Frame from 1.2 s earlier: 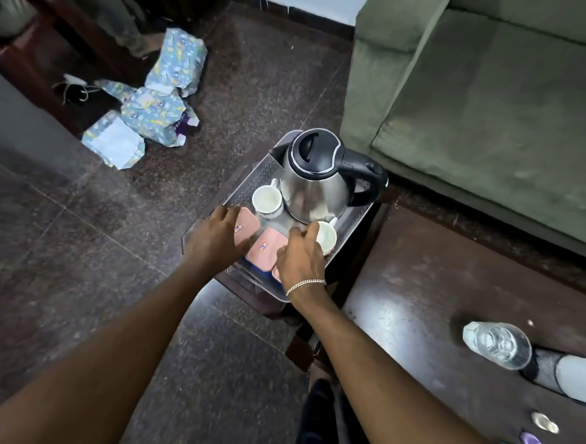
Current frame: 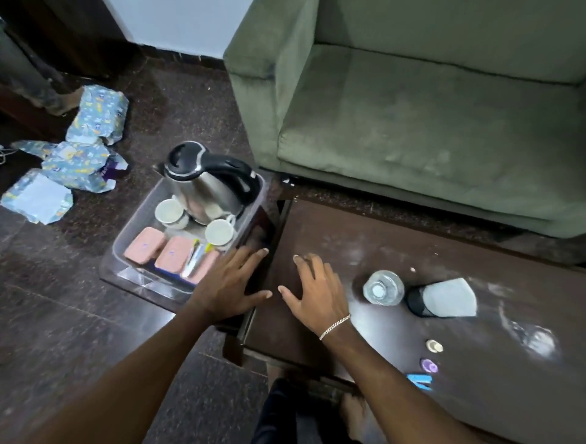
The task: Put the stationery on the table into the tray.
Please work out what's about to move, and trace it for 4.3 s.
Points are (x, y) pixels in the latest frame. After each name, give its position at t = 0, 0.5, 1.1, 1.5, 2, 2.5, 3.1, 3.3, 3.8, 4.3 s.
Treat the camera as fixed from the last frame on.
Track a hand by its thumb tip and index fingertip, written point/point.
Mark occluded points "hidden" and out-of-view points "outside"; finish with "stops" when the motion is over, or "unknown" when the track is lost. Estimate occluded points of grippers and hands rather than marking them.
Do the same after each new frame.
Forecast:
small blue stapler: (419, 381) (419, 381) (419, 381) (398, 371) (275, 300) (166, 258) stops
small cream tape roll: (434, 346) (434, 346) (434, 346) (440, 358) (324, 292) (192, 246) (181, 243) stops
left hand: (272, 293)/(263, 250) (397, 361)/(388, 315) (424, 395)/(424, 377) (400, 380)/(399, 368) (279, 310)/(270, 301) (170, 271)/(158, 261) (178, 271)/(162, 263) (178, 269)/(161, 263) (247, 282)/(234, 261) (371, 348)/(360, 321)
right hand: (283, 288)/(299, 260) (409, 346)/(420, 332) (450, 370)/(438, 348) (445, 370)/(439, 355) (330, 300)/(325, 290) (190, 248)/(192, 241) (182, 248)/(188, 239) (187, 243)/(188, 230) (263, 272)/(264, 253) (392, 348)/(397, 333)

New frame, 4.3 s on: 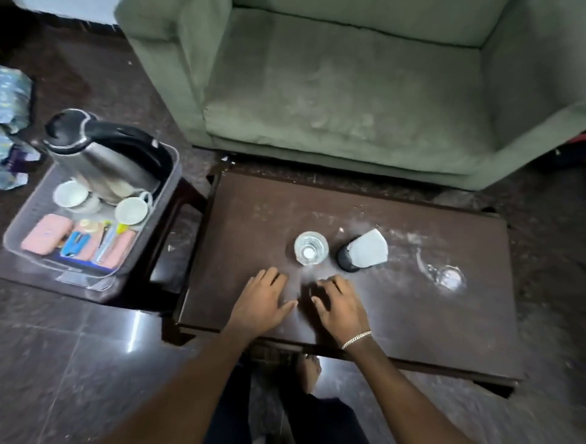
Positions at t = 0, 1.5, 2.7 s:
small purple tape roll: hidden (219, 236) (38, 229)
left hand: (294, 304)/(285, 281) (212, 249)/(207, 231) (35, 237)/(33, 239)
right hand: (315, 301)/(320, 286) (217, 241)/(217, 234) (36, 228)/(42, 226)

